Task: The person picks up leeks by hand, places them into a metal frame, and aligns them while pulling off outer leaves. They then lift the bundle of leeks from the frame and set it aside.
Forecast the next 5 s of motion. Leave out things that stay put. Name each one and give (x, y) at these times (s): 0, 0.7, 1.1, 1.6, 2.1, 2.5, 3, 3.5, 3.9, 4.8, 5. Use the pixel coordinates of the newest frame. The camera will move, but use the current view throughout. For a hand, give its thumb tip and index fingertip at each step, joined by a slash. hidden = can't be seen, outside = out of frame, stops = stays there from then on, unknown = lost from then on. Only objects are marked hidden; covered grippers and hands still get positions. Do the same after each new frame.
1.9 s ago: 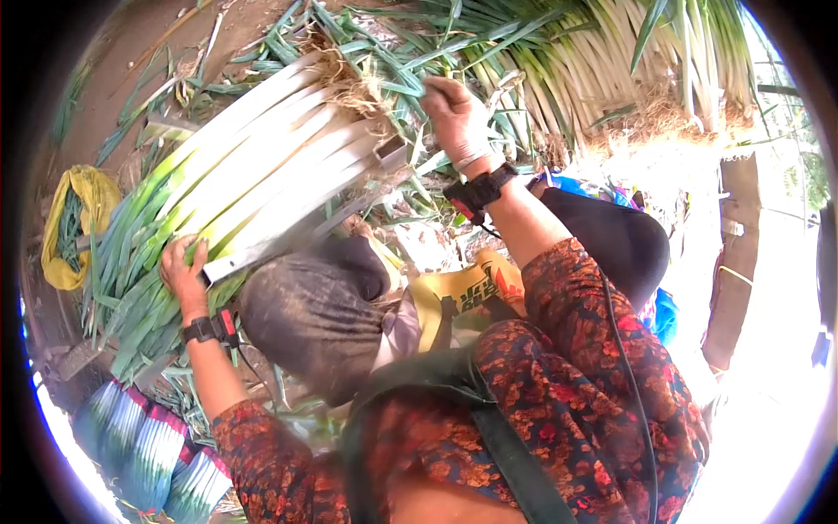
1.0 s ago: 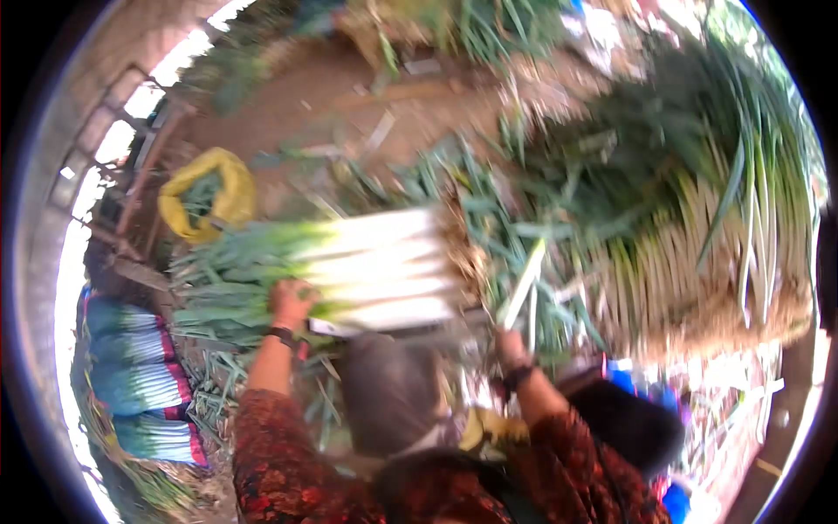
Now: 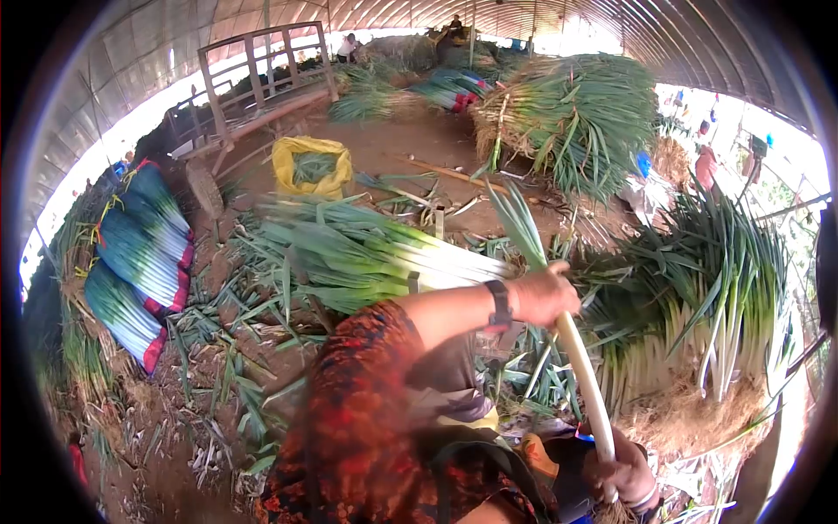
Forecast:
thick leek: (566, 327) (514, 298) (463, 259) (442, 297) (404, 247) (410, 268) hidden hidden hidden hidden hidden
left hand: (560, 321)/(559, 317) (499, 300)/(500, 296) (439, 263)/(440, 259) (425, 289)/(428, 285) (375, 246)/(379, 231) (405, 271)/(402, 259) (396, 265)/(397, 260) (547, 292)/(550, 292) (550, 307)/(552, 304) (548, 283)/(545, 285) (544, 283)/(542, 285)
right hand: (595, 468)/(587, 426) (591, 363)/(597, 349) (661, 382)/(676, 363) (560, 376)/(561, 355) (499, 287)/(500, 272) (477, 295)/(490, 283) (472, 314)/(481, 295) (552, 395)/(552, 398) (572, 377)/(573, 381) (555, 367)/(548, 370) (560, 376)/(554, 378)

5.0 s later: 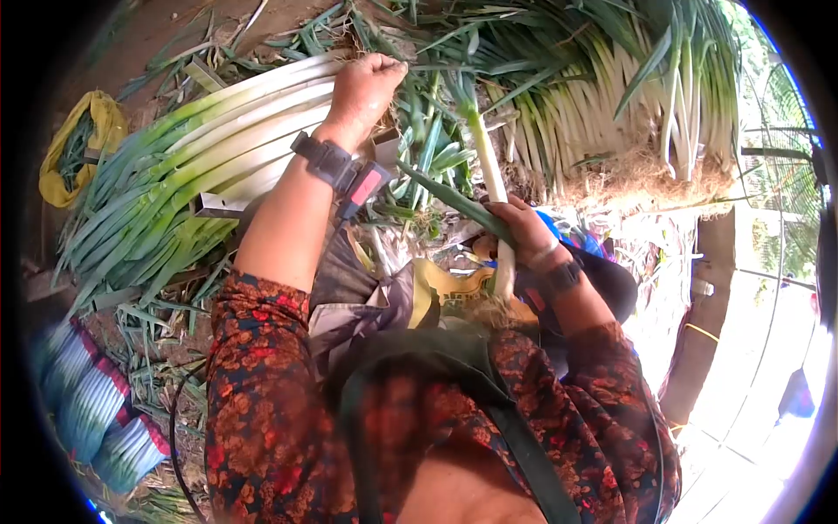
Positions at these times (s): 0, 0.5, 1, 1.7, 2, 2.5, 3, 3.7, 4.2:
thick leek: (482, 141) (427, 82) (374, 81) (344, 92) (204, 120) (157, 158) (195, 156) hidden hidden
thin leek: (441, 133) (441, 133) (441, 133) (441, 133) (441, 133) (441, 133) (441, 133) (441, 133) (434, 109)
left hand: (405, 69)/(403, 72) (408, 38)/(418, 37) (375, 37)/(354, 46) (291, 33)/(305, 39) (125, 127)/(151, 107) (91, 198)/(115, 176) (187, 156)/(180, 149) stops
right hand: (493, 205)/(483, 207) (476, 214)/(476, 207) (393, 130)/(406, 110) (431, 229)/(432, 222) (471, 214)/(478, 196) (273, 118)/(270, 90) (308, 116)/(314, 96) (411, 209)/(412, 208) (429, 140)/(435, 138)

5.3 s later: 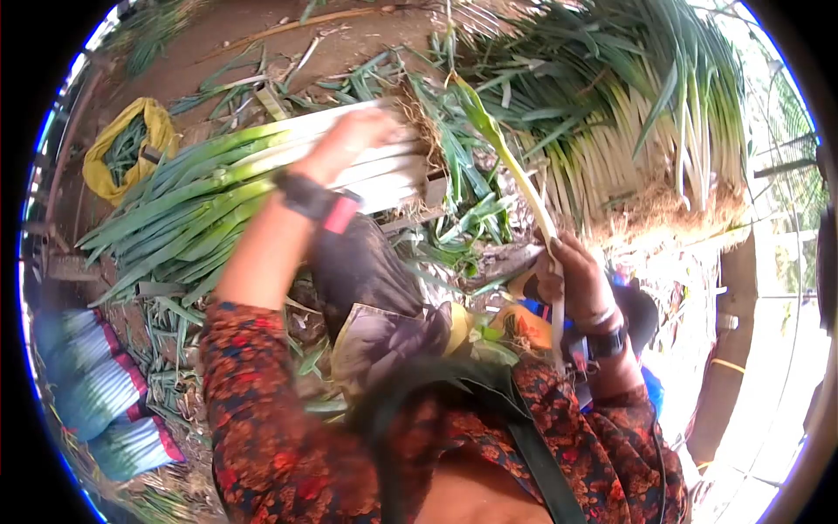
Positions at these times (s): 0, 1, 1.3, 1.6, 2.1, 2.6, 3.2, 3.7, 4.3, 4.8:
thin leek: (513, 165) (453, 156) (411, 139) (294, 117) (247, 154) (241, 155) hidden hidden hidden hidden
left hand: (394, 121)/(399, 131) (435, 115)/(439, 125) (393, 111)/(398, 119) (271, 99)/(280, 102) (230, 158)/(221, 149) (243, 163)/(237, 157) (166, 184)/(164, 190) (191, 167)/(192, 158) (247, 140)/(245, 124) (515, 192)/(515, 180)
right hand: (557, 242)/(544, 243) (561, 150)/(558, 157) (550, 215)/(548, 205) (453, 201)/(456, 182) (368, 135)/(366, 121) (356, 140)/(370, 117) (356, 142)/(367, 118) (354, 143)/(367, 118) (371, 220)/(370, 207) (582, 208)/(582, 212)

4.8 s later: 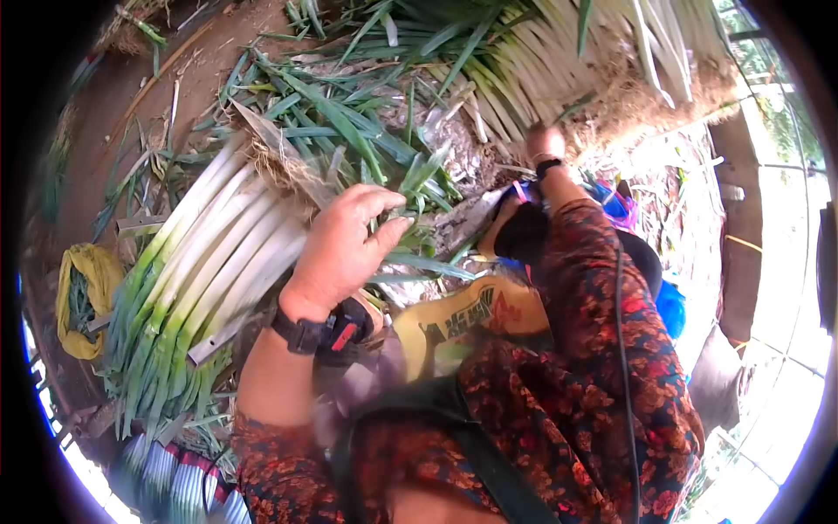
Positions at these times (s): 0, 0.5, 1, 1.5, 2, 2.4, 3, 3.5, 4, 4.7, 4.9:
pair of leeks: hidden (519, 64) (468, 79) (417, 214) (325, 240) (323, 223) (253, 166) (238, 200) (238, 210) (244, 241) (242, 248)
slender leek stalk with long leaves: hidden hidden (492, 52) (448, 92) (423, 71) stops
left hand: (402, 225)/(399, 200) (400, 193)/(396, 173) (390, 163)/(384, 156) (421, 163)/(428, 186) (307, 147)/(312, 124) (283, 156)/(309, 144) (177, 158)/(188, 139) (187, 161)/(191, 164) (202, 176)/(197, 161) (190, 192)/(193, 180) (179, 207)/(182, 198)
right hand: (532, 129)/(535, 133) (532, 96)/(541, 90) (451, 121)/(465, 120) (414, 304)/(432, 275) (377, 330)/(357, 335) (406, 294)/(403, 286) (636, 241)/(634, 229) (353, 249)/(356, 236) (340, 294)/(358, 260) (427, 353)/(427, 320) (405, 334)/(400, 288)

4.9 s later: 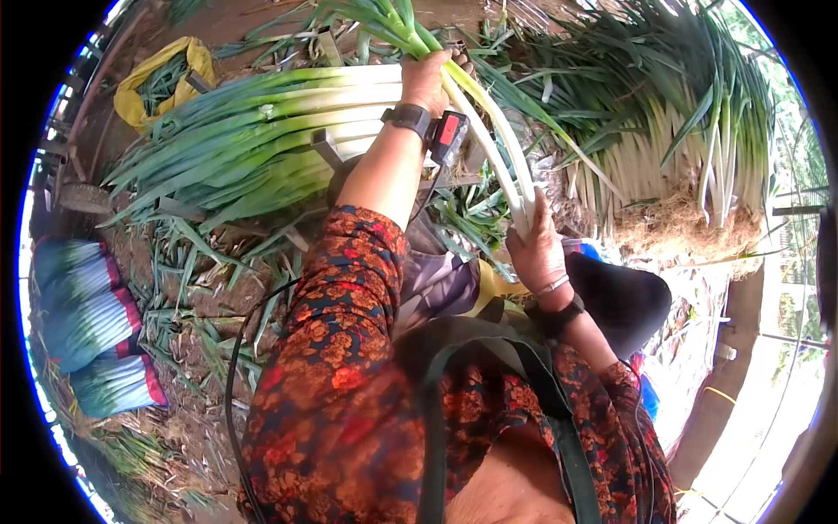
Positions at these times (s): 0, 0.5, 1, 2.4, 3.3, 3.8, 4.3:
pair of leeks: (471, 100) (326, 112) (296, 142) hidden hidden hidden hidden
left hand: (448, 50)/(446, 50) (269, 67)/(271, 74) (271, 134)/(278, 130) (166, 178)/(144, 175) (225, 165)/(217, 165) (523, 110)/(522, 103) (543, 137)/(540, 133)
right hand: (514, 232)/(540, 192) (455, 201)/(457, 155) (433, 134)/(427, 110) (436, 136)/(439, 114) (430, 143)/(437, 112) (465, 231)/(460, 215) (620, 190)/(639, 173)

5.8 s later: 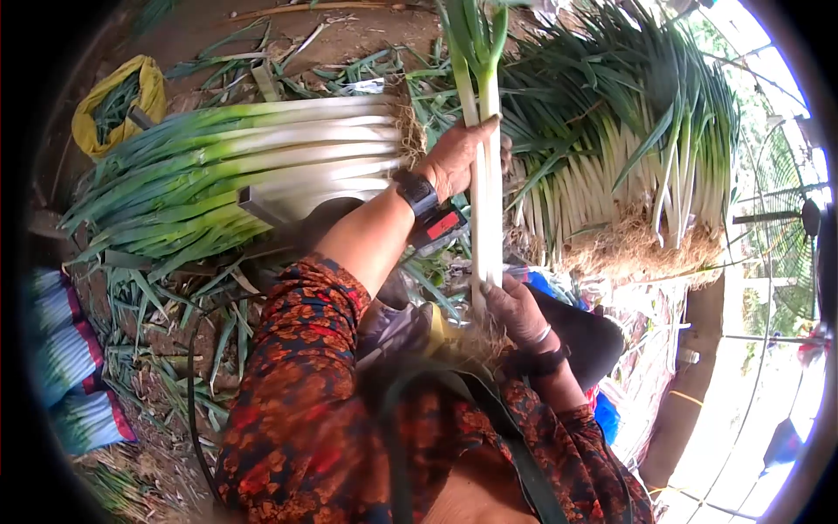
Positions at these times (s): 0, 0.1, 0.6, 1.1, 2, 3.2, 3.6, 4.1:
pair of leeks: (484, 138) (466, 127) (366, 103) (376, 103) (410, 109) (398, 140) (377, 135) (359, 150)
left hand: (497, 118)/(503, 127) (475, 99)/(483, 108) (318, 56)/(332, 58) (340, 50)/(352, 57) (406, 80)/(408, 83) (393, 91)/(390, 89) (359, 92)/(371, 81) (353, 110)/(356, 90)
right hand: (485, 283)/(477, 284) (491, 280)/(481, 277) (572, 272)/(576, 268) (469, 199)/(474, 174) (453, 249)/(470, 229) (437, 286)/(452, 274) (444, 281)/(436, 266) (429, 291)/(416, 292)

